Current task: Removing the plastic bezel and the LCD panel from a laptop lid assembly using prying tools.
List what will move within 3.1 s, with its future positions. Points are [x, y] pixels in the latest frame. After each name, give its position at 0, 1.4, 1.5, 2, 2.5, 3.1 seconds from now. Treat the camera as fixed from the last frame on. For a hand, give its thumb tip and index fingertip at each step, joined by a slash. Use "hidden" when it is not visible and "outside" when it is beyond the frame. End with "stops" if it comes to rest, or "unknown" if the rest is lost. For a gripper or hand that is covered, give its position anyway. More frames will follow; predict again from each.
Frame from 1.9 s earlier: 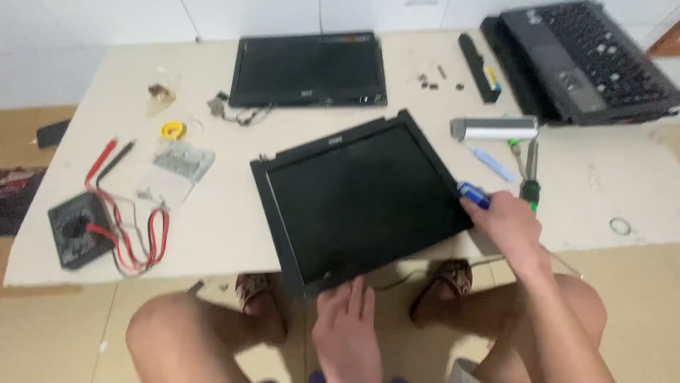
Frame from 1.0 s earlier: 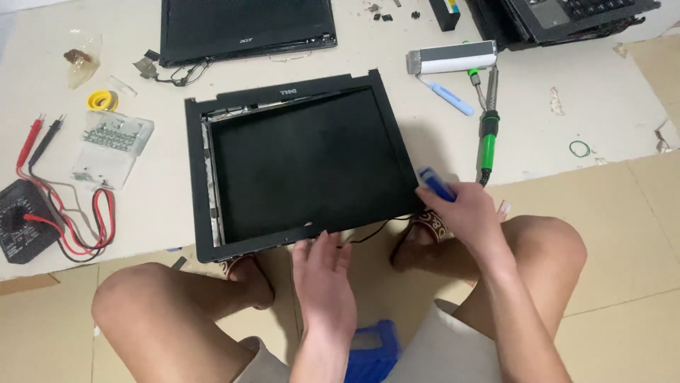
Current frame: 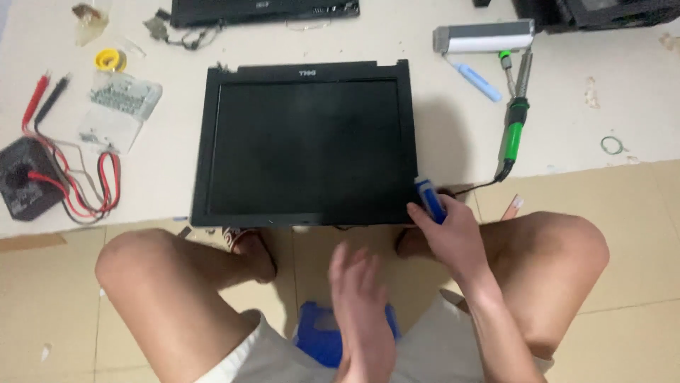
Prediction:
blue-handled screwdriver: [444, 223] [415, 237] [412, 240] [415, 236] stops
left hand: [335, 254]/[318, 235] [359, 245]/[349, 213] [362, 244]/[349, 213] [304, 252]/[317, 216] [321, 239]/[327, 219] [345, 230]/[343, 214]
right hand: [413, 200]/[428, 221] [395, 208]/[396, 231] [396, 208]/[394, 228] [400, 206]/[394, 222] [400, 205]/[393, 219] [405, 198]/[398, 224]

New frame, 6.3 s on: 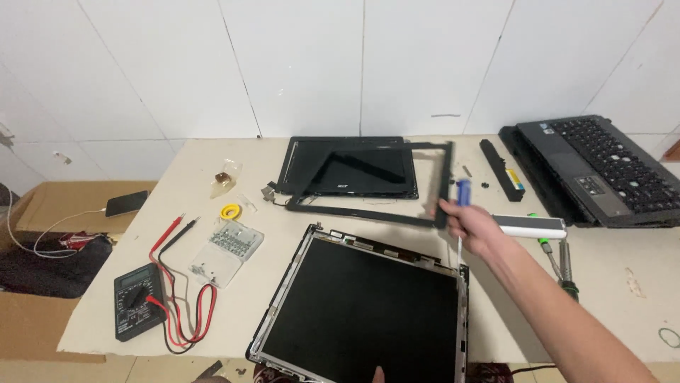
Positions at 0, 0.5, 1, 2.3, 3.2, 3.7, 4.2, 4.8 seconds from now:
black Dell plastic bezel: [372, 183] [349, 161] [351, 167] stops
laptop lid with LCD panel: hidden hidden [366, 324] [332, 332] [335, 285] [348, 306] [359, 304] [397, 287]
blue-handled screwdriver: [462, 216] [425, 189] [432, 225] [516, 329] [458, 240] [494, 234] stops
right hand: [434, 196]/[447, 205] [408, 171]/[410, 176] [409, 224]/[417, 237] [482, 320]/[488, 325] [451, 236]/[449, 241] [414, 270]/[439, 264] [442, 328]/[460, 313] [526, 204]/[535, 192]

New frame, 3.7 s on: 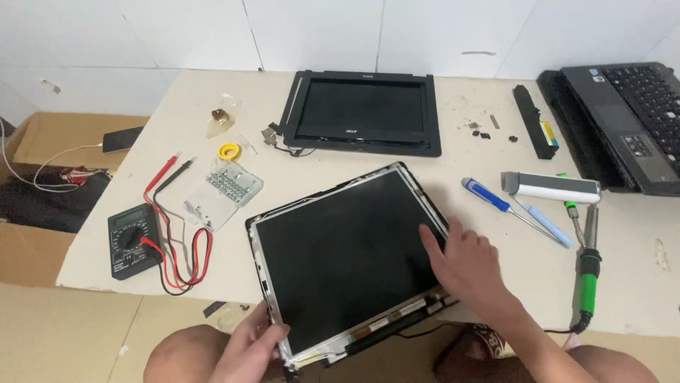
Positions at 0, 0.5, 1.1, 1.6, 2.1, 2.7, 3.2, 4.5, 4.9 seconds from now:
laptop lid with LCD panel: [348, 263] [360, 261] [403, 249] [399, 248] [396, 250] [396, 250] [396, 250] [398, 251] [355, 240]
light blue pry tool: [545, 222] [545, 222] [545, 222] [545, 222] [545, 222] [554, 216] [514, 174] [546, 227] [500, 221]
white and grey rectangular case: [550, 187] [550, 187] [550, 187] [566, 179] [547, 157] [545, 179] stops
left hand: [286, 322]/[292, 301] [284, 254]/[264, 264] [354, 199]/[354, 181] [347, 179]/[347, 162] [367, 205]/[356, 177] [365, 198]/[355, 176] [368, 198]/[356, 176] [310, 222]/[295, 209] [295, 203]/[272, 199]
right hand: [423, 231]/[449, 225] [446, 291]/[466, 277] [558, 165]/[570, 152] [542, 170]/[563, 176] [545, 186]/[580, 132] [549, 231]/[567, 234] [491, 191]/[508, 196] [518, 224]/[512, 236] [488, 228]/[476, 239]

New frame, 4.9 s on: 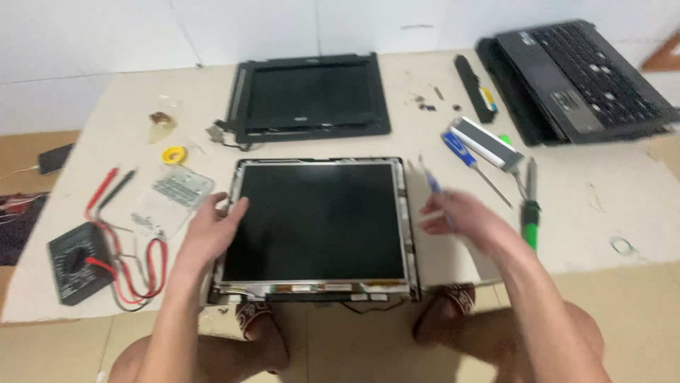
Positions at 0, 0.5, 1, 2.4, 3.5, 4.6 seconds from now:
laptop lid with LCD panel: [313, 227] [312, 227] [311, 227] [321, 225] [334, 226] [334, 226]
light blue pry tool: [435, 187] [569, 216] [622, 220] [438, 163] [415, 184] [419, 180]
green-handled soldering iron: [529, 213] [530, 215] [579, 214] stops
left hand: [244, 198]/[223, 197] [261, 208]/[227, 199] [264, 211]/[227, 198] [246, 199]/[226, 199] [279, 217]/[231, 211] [280, 217]/[232, 212]
right hand: [433, 196]/[426, 209] [511, 234]/[554, 250] [585, 242]/[612, 252] [428, 169]/[430, 159] [408, 189]/[407, 179] [412, 180]/[413, 175]

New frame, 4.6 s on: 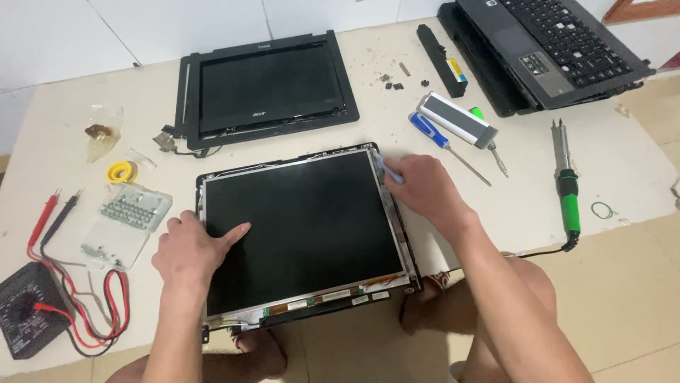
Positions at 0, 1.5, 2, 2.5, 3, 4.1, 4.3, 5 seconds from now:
light blue pry tool: [391, 172] [404, 180] [400, 178] [406, 193] [410, 191] [410, 206] [410, 212] [399, 182]
left hand: [248, 227]/[193, 228] [259, 223]/[203, 213] [259, 225]/[203, 210] [260, 220]/[202, 207] stops
right hand: [385, 170]/[386, 163] [396, 187]/[394, 172] [393, 181]/[394, 166] [398, 200]/[399, 184] [404, 197]/[401, 184] [409, 209]/[404, 191] [411, 212]/[403, 197] [399, 183]/[395, 169]

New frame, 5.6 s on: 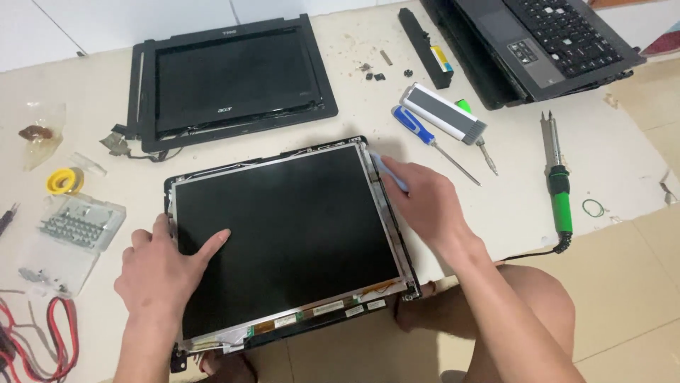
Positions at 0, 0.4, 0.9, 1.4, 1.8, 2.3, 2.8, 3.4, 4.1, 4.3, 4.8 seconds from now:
light blue pry tool: [390, 174] [379, 171] [417, 150] [409, 187] [406, 204] [410, 228] [396, 209] [410, 180] [409, 186] [401, 191] [424, 196]
right hand: [387, 177]/[384, 158] [377, 171]/[373, 158] [413, 162]/[406, 137] [413, 195]/[406, 185] [404, 214]/[398, 199] [414, 238]/[399, 220] [404, 220]/[393, 205] [405, 182]/[405, 172] [410, 195]/[404, 174] [400, 202]/[395, 175] [422, 202]/[415, 197]

